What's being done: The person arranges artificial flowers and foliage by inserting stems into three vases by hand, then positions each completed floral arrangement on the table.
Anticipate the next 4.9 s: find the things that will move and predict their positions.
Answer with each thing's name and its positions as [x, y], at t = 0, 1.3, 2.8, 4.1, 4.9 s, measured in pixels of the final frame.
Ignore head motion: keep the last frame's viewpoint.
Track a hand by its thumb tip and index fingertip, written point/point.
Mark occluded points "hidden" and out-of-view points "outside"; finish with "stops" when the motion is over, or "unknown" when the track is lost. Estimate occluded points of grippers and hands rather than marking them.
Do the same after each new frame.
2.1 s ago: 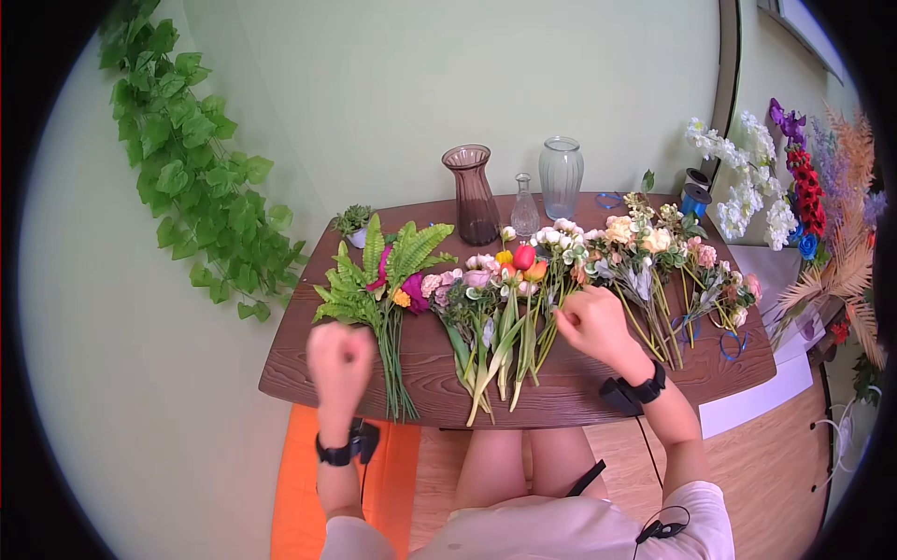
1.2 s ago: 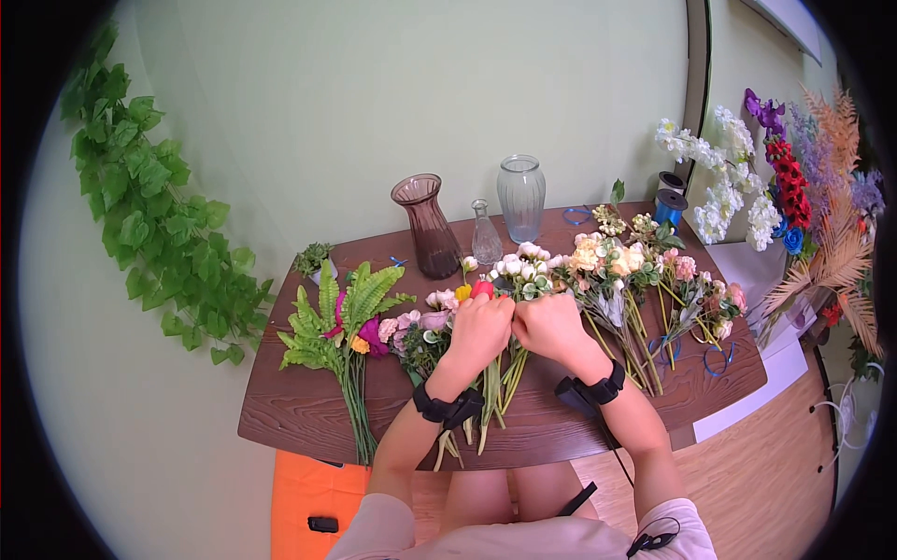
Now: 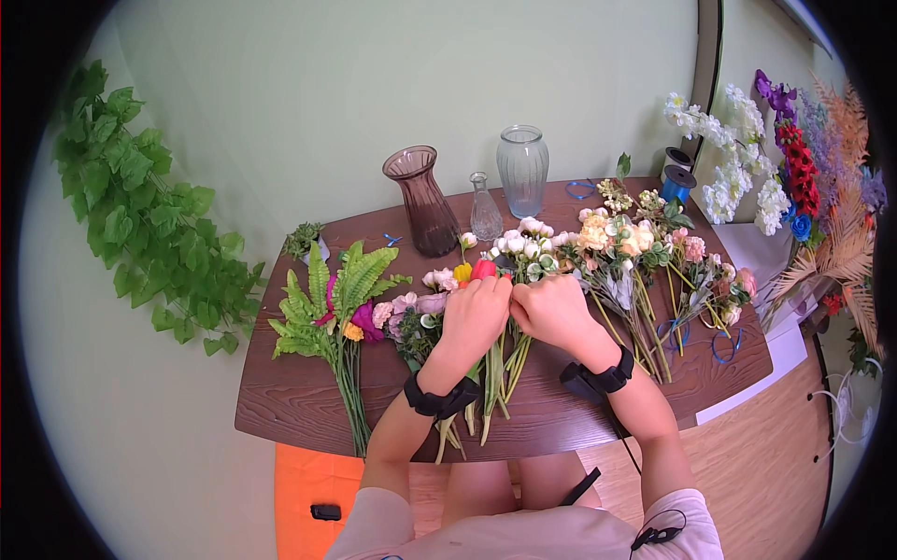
left hand: [505, 297]/[500, 297] [505, 294]/[502, 292] [504, 300]/[502, 295] [504, 301]/[497, 292] [501, 357]/[483, 323]
right hand: [516, 303]/[530, 305] [515, 296]/[532, 300] [516, 297]/[531, 301] [521, 288]/[532, 287] [545, 322]/[539, 303]

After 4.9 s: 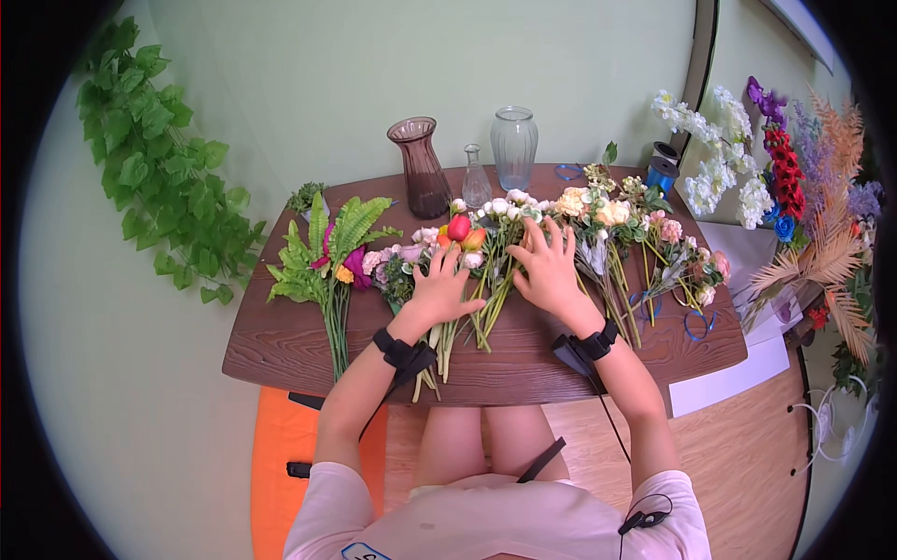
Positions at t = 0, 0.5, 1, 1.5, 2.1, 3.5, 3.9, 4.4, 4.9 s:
small clear glass bud vase: [475, 179] [475, 179] [475, 179] [475, 179] [475, 179] [470, 187] [471, 174] [484, 229] [495, 264]
bunch of small white roses: [510, 227] [507, 234] [506, 232] [511, 233] [522, 227] [475, 224] stops
left hand: [478, 305]/[464, 273] [456, 304]/[460, 279] [454, 303]/[447, 296] [443, 295]/[452, 281] [443, 300]/[450, 264] [427, 369]/[413, 330] stops
right hand: [520, 272]/[515, 253] [475, 301]/[478, 283] [485, 297]/[492, 286] [517, 296]/[511, 282] [529, 285]/[529, 259] [456, 177]/[460, 155] [470, 157]/[468, 129] [487, 213]/[480, 181] [496, 254]/[486, 231]

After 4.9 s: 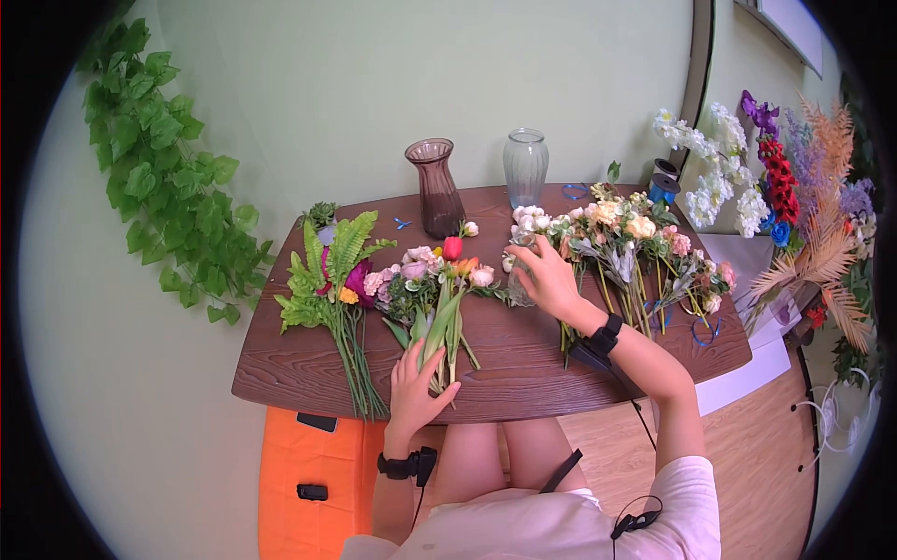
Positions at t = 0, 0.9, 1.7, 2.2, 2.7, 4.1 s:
green fern bunch with yellow flower: [331, 280] [331, 280] [328, 282] [283, 244] [313, 210] [528, 102]
left hand: [455, 386]/[441, 351] [454, 384]/[440, 350] [343, 345]/[327, 338] [301, 319]/[295, 314] [340, 294]/[342, 291] [527, 184]/[534, 191]
right hand: [522, 272]/[513, 250] [512, 283]/[505, 261] [524, 342]/[527, 319] [505, 368]/[506, 355] [504, 370]/[504, 358] [549, 159]/[545, 164]

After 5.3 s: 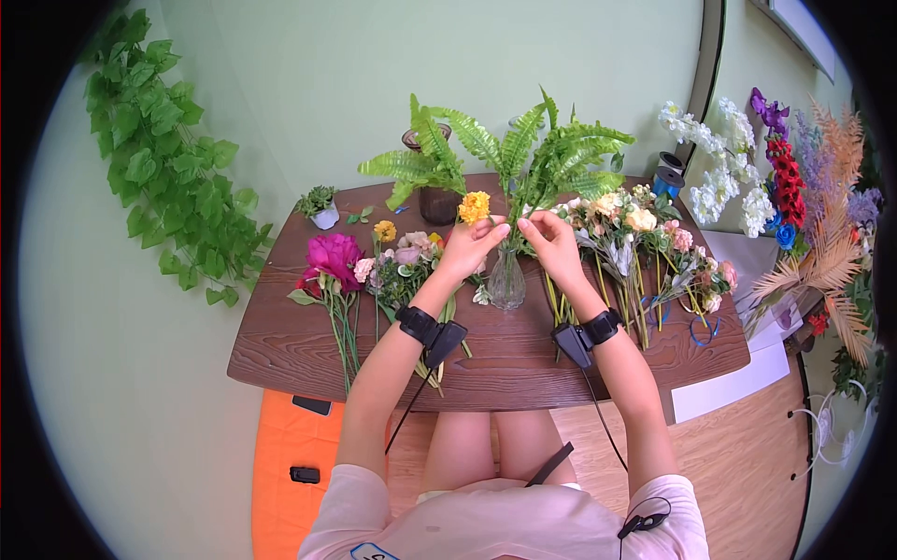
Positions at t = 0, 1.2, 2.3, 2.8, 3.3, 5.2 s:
large magenta peony: [332, 260] [332, 261] [287, 200] [322, 204] [571, 251] [660, 177]
left hand: [503, 227]/[504, 223] [332, 304]/[323, 303] [279, 261]/[280, 260] [351, 264]/[358, 263] [500, 282]/[506, 260] [517, 225]/[517, 235]
right hand: [520, 224]/[523, 227] [530, 269]/[532, 280] [533, 269]/[534, 281] [533, 270]/[528, 275] [537, 296]/[546, 260] [618, 108]/[622, 88]

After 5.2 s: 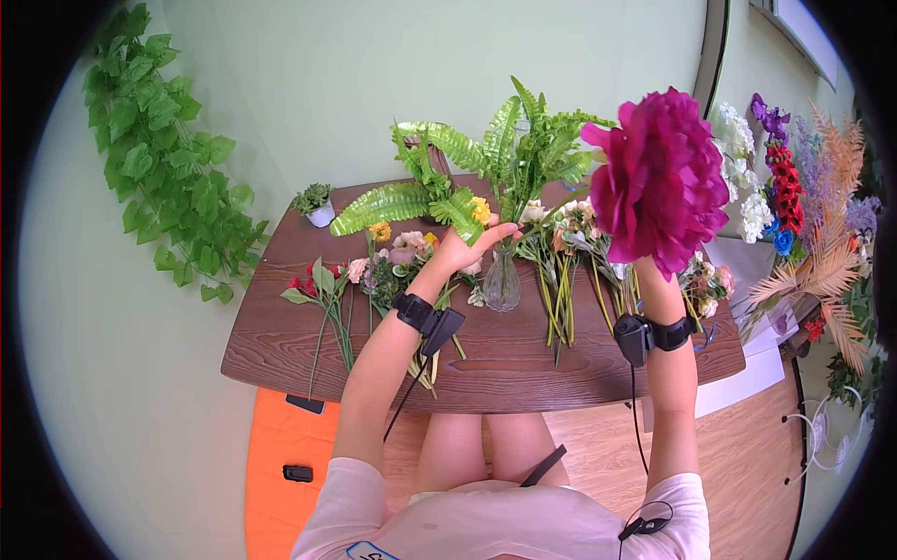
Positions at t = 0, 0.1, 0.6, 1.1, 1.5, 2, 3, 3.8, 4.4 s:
green fern bunch with yellow flower: [493, 168] [492, 168] [456, 175] [437, 177] [440, 171] [437, 173] [550, 159] [538, 164] [538, 164]
large magenta peony: [659, 182] [647, 175] [573, 152] [547, 174] [523, 193] [526, 193] [478, 189] [451, 191] [452, 191]
left hand: [513, 227]/[513, 237] [511, 226]/[511, 236] [514, 225]/[518, 232] [507, 233]/[504, 223] [493, 239]/[498, 220] [484, 234]/[483, 217] [491, 239]/[491, 216] [497, 227]/[492, 210] [492, 246]/[486, 231]
right hand: [618, 111]/[623, 91] [604, 133]/[611, 109] [549, 208]/[554, 181] [528, 225]/[542, 185] [511, 236]/[518, 203] [512, 237]/[522, 205] [513, 226]/[518, 217] [513, 222]/[523, 236] [516, 236]/[526, 226]

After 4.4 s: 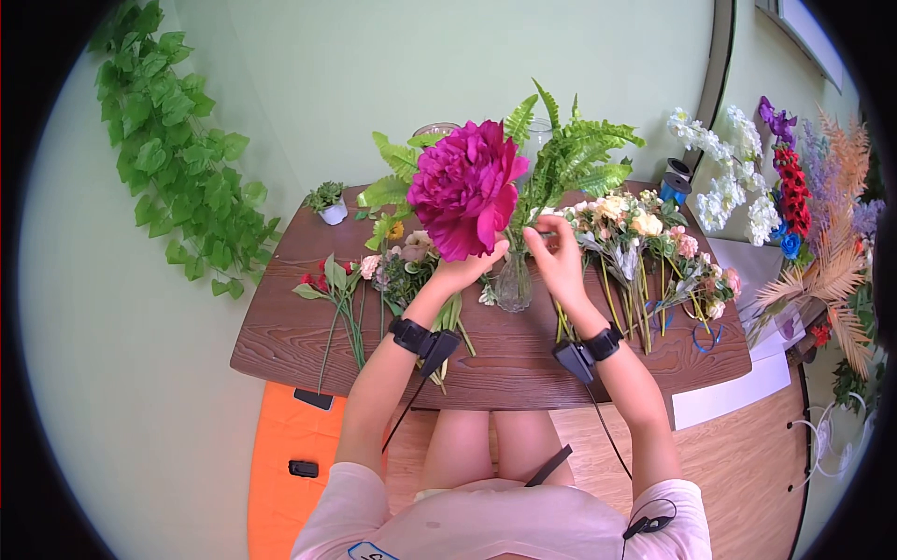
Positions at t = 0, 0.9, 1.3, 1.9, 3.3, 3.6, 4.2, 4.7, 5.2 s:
red carnation stem: [320, 281] [317, 279] [311, 200] [560, 293] [716, 184] [670, 172] [603, 177] [599, 201] [592, 192]
left hand: [504, 244]/[497, 229] [343, 298]/[336, 299] [313, 254]/[316, 259] [484, 321]/[480, 316] [509, 229]/[506, 229] [511, 237]/[503, 230] stops
right hand: [527, 234]/[537, 224] [545, 279]/[547, 291] [547, 278]/[550, 292] [536, 297]/[527, 287] [638, 188]/[625, 179] [600, 187]/[590, 182] [555, 206]/[555, 207] [547, 225]/[547, 231] [540, 222]/[540, 231]

